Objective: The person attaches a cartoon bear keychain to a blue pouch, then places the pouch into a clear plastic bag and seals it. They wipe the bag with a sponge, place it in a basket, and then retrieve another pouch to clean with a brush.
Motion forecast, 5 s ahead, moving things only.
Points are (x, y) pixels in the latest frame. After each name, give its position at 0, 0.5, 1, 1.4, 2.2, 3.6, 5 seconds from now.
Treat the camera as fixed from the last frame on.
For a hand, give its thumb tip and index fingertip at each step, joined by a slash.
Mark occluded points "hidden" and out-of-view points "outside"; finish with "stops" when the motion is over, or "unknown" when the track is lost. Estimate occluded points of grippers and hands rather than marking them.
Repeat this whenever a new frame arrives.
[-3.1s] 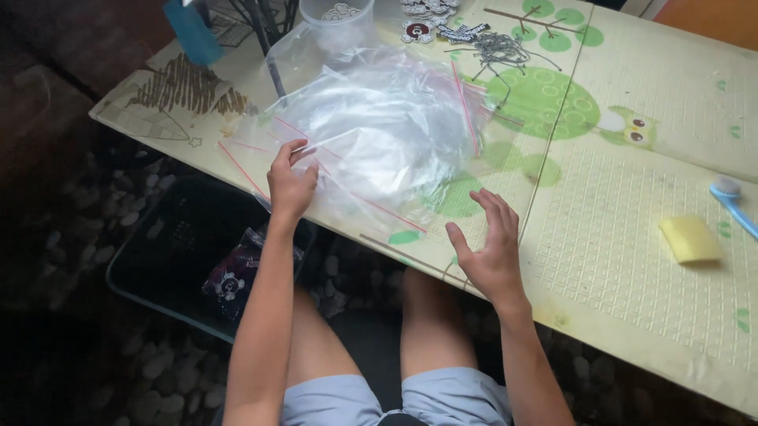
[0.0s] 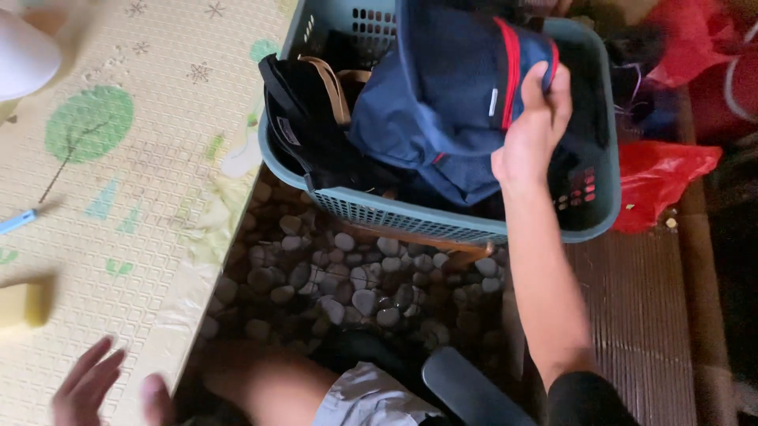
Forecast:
navy pouch with red zippers and tan strap: (474, 77) (433, 77) (358, 76) (50, 399) outside outside outside
light blue brush: (12, 222) (12, 222) (12, 222) (12, 222) (12, 222) (1, 218) outside
left hand: (155, 371)/(119, 359) (190, 336)/(179, 325) (68, 401)/(138, 287) outside outside outside outside

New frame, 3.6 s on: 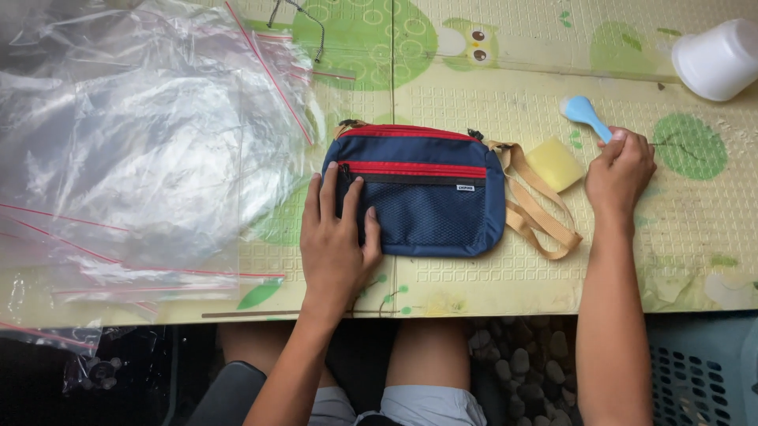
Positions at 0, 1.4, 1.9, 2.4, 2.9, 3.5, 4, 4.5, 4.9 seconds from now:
navy pouch with red zippers and tan strap: (415, 192) (415, 188) (421, 183) (385, 147) (385, 146) (380, 148) (384, 145) stops
light blue brush: (595, 123) (476, 175) (438, 150) (388, 147) (388, 117) (418, 94) (428, 97) (414, 113) (415, 111)
left hand: (369, 211)/(361, 181) (395, 216)/(354, 201) (369, 178)/(351, 138) (322, 163)/(306, 161) (341, 167)/(317, 150) (346, 168)/(313, 150) (351, 170)/(313, 151) stops
right hand: (623, 136)/(607, 131) (510, 204)/(498, 208) (462, 164)/(456, 168) (409, 150)/(406, 155) (411, 117)/(408, 121) (431, 99)/(433, 99) (438, 99)/(434, 94) (430, 118)/(422, 108) (433, 112)/(424, 109)

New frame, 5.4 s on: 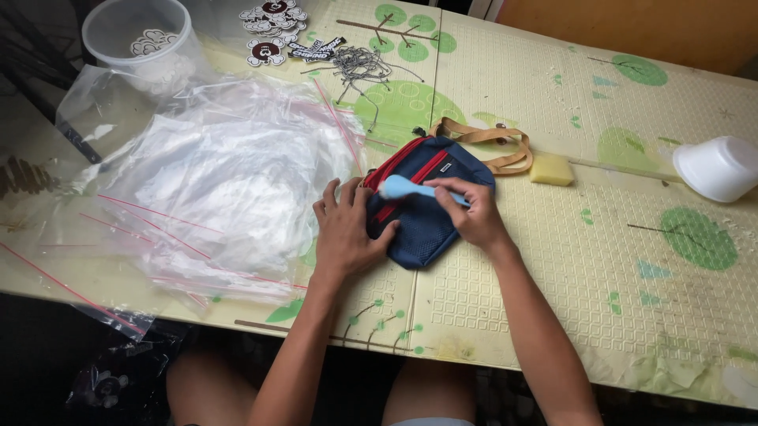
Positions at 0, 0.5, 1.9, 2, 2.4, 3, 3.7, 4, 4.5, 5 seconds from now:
light blue brush: (419, 191) (413, 204) (460, 163) (450, 169) (435, 181) (457, 162) (456, 164) (444, 168) (460, 165) (447, 174)
right hand: (434, 190)/(425, 184) (425, 201)/(418, 196) (467, 170)/(465, 162) (458, 175)/(453, 170) (449, 182)/(441, 178) (460, 171)/(455, 164) (461, 170)/(459, 161) (452, 175)/(449, 169) (474, 168)/(467, 162) (458, 172)/(453, 169)

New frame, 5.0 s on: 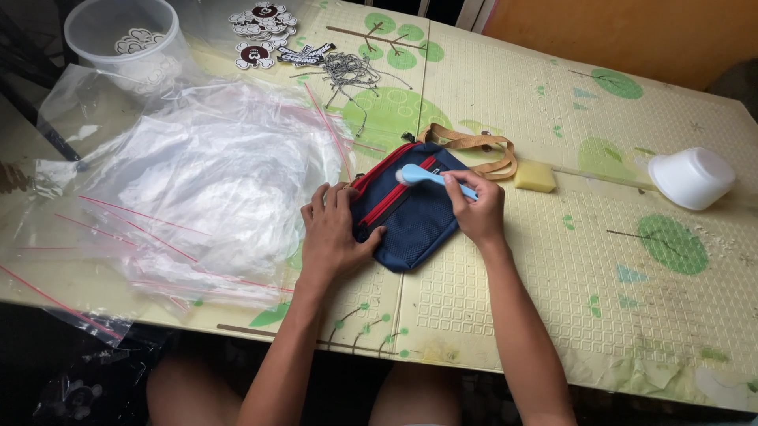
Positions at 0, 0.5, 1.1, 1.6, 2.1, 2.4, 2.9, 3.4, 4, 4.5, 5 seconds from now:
light blue brush: (432, 179) (443, 176) (453, 175) (427, 198) (432, 182) (444, 176) (435, 176) (419, 185) (400, 204) (399, 203) (419, 187)
right hand: (443, 177)/(439, 174) (457, 176)/(451, 175) (464, 178)/(458, 174) (436, 197)/(434, 193) (434, 194)/(438, 182) (446, 185)/(449, 174) (441, 187)/(442, 177) (428, 195)/(428, 185) (406, 211)/(405, 199) (399, 210)/(397, 198) (421, 194)/(423, 184)

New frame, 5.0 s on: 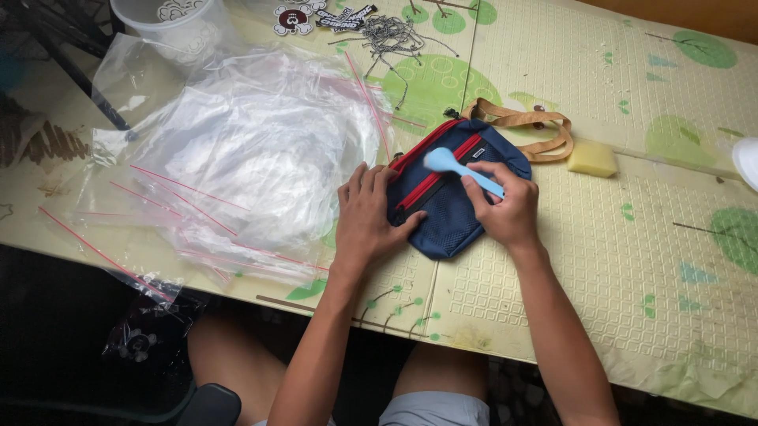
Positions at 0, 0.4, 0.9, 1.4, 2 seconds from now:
light blue brush: (462, 170) (473, 172) (487, 169) (499, 152) (466, 162)
left hand: (424, 218)/(395, 174) (423, 217)/(395, 174) (425, 218)/(394, 175) (431, 221)/(405, 188) (420, 210)/(405, 191)
right hand: (464, 178)/(466, 168) (478, 181)/(480, 171) (492, 176)/(494, 167) (508, 166)/(504, 152) (474, 168)/(471, 158)

